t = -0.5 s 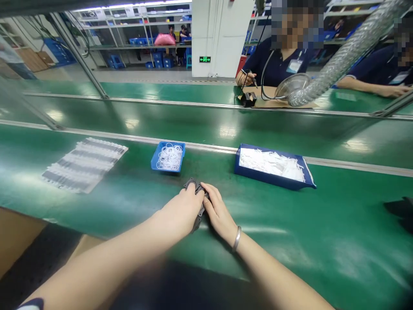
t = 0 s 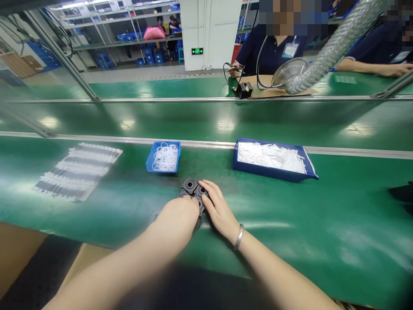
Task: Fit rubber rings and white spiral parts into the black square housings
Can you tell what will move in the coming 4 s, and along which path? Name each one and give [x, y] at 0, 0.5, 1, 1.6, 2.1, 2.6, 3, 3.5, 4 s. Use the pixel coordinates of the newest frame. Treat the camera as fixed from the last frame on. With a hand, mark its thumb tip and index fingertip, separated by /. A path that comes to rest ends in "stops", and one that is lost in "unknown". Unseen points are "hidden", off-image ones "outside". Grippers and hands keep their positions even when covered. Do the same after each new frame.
bunch of black square housings: [193, 200] [186, 200] [187, 203] [189, 204] [181, 204] [177, 202] [172, 204] [189, 198] [176, 203]
left hand: [185, 215]/[192, 214] [189, 220]/[199, 221] [177, 223]/[168, 197] [177, 223]/[177, 207] [156, 218]/[157, 206] [151, 209]/[149, 196] [164, 234]/[159, 199] [184, 206]/[183, 202] [163, 239]/[163, 183]
right hand: [205, 197]/[199, 184] [203, 201]/[199, 187] [207, 207]/[205, 192] [198, 234]/[193, 218] [172, 230]/[168, 221] [164, 229]/[159, 222] [180, 212]/[175, 193] [200, 212]/[198, 202] [179, 214]/[182, 180]

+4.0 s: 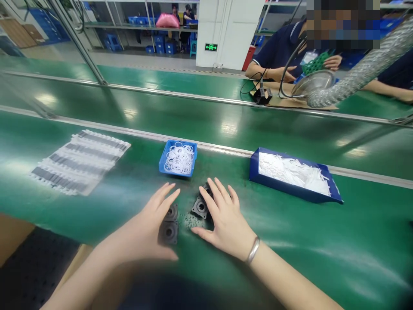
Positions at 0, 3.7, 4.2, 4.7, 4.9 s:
bunch of black square housings: [192, 214] hidden hidden [216, 210] [216, 210]
bunch of black square housings: hidden outside outside [97, 250] [124, 207]
left hand: [177, 254]/[181, 190] outside outside unknown

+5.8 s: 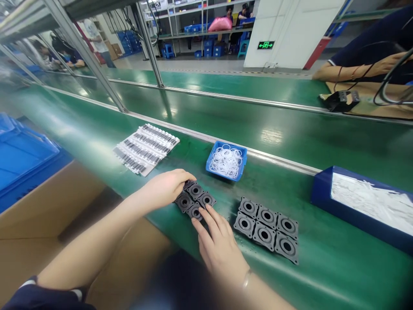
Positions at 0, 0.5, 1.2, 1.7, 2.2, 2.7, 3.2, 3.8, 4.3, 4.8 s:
bunch of black square housings: [194, 201] [188, 198] [187, 198] [193, 201] [200, 202] [207, 200] [204, 199] [201, 197] [197, 199] [201, 198]
left hand: [182, 182]/[195, 181] [174, 208]/[179, 182] [178, 214]/[188, 177] [184, 219]/[197, 184] [192, 213]/[202, 185] [201, 212]/[203, 193] [199, 210]/[194, 210] [181, 204]/[184, 190] [176, 202]/[182, 193] [182, 209]/[182, 178]
right hand: [207, 238]/[192, 220] [219, 221]/[217, 203] [210, 213]/[208, 198] [208, 217]/[208, 195] [206, 221]/[210, 199] [216, 216]/[218, 198] [229, 200]/[223, 199] [229, 194]/[221, 192] [193, 188]/[187, 179] [210, 176]/[199, 166]

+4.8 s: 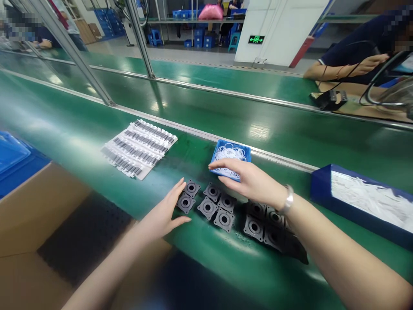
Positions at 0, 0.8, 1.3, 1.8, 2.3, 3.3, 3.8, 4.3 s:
bunch of black square housings: [274, 229] [281, 225] [281, 231] [285, 229] stops
bunch of black square housings: [209, 203] [222, 207] [231, 210] [235, 209] [229, 207] stops
bunch of white rubber rings: hidden hidden hidden hidden [236, 160] [235, 155] [234, 158] [199, 183]
left hand: [188, 215]/[187, 182] [225, 235]/[230, 188] [243, 234]/[243, 194] [242, 226]/[234, 183] [225, 211]/[219, 182] [241, 160]/[242, 148] [240, 159]/[236, 158] [202, 182]/[204, 181]
right hand: [221, 181]/[208, 170] [263, 242]/[264, 197] [268, 247]/[269, 209] [253, 178]/[251, 174] [234, 175]/[241, 169] [233, 155]/[239, 162] [240, 151]/[237, 157] [215, 188]/[214, 191]

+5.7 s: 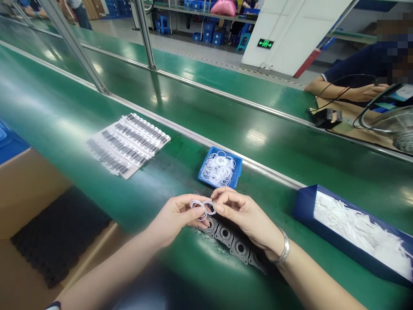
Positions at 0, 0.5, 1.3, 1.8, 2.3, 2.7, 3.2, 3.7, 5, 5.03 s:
bunch of white rubber rings: [199, 209] [196, 208] [206, 213] [213, 217] [211, 213] [220, 220] [233, 230] hidden [254, 236] [254, 236]
white rubber ring: hidden hidden hidden [221, 217] [231, 216] stops
white rubber ring: hidden hidden hidden hidden hidden hidden [238, 232] [246, 226] hidden hidden
left hand: [205, 208]/[210, 203] [206, 206]/[205, 204] [205, 223]/[216, 226] [222, 218]/[225, 213] [217, 214]/[222, 212] [221, 231]/[236, 235] [232, 228]/[240, 226] [239, 236]/[248, 235] [262, 238]/[263, 228] [262, 238]/[262, 229]
right hand: [215, 207]/[218, 214] [215, 204]/[217, 212] [225, 205]/[218, 201] [229, 221]/[229, 225] [239, 213]/[240, 219] [243, 216]/[234, 209] [248, 237]/[246, 230] [253, 222]/[253, 227] [274, 242]/[271, 242] [276, 242]/[273, 242]

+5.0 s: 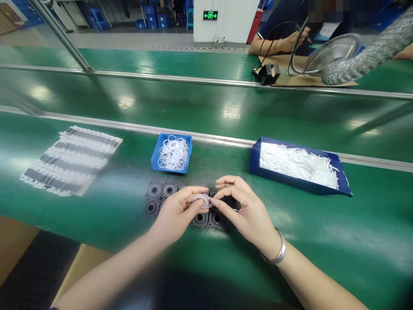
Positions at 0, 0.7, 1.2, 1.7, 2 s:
bunch of white rubber rings: [201, 201] [208, 205] [214, 207] [220, 210] [224, 212]
white rubber ring: [207, 201] [219, 199] [223, 199] [221, 200] [223, 196]
left hand: [205, 200]/[209, 192] [212, 218]/[220, 216] [211, 205]/[220, 202] [214, 221]/[224, 217] [225, 208]/[230, 206]
right hand: [217, 199]/[216, 200] [231, 197]/[220, 194] [238, 205]/[230, 197] [241, 209]/[227, 202] [236, 215]/[235, 213]

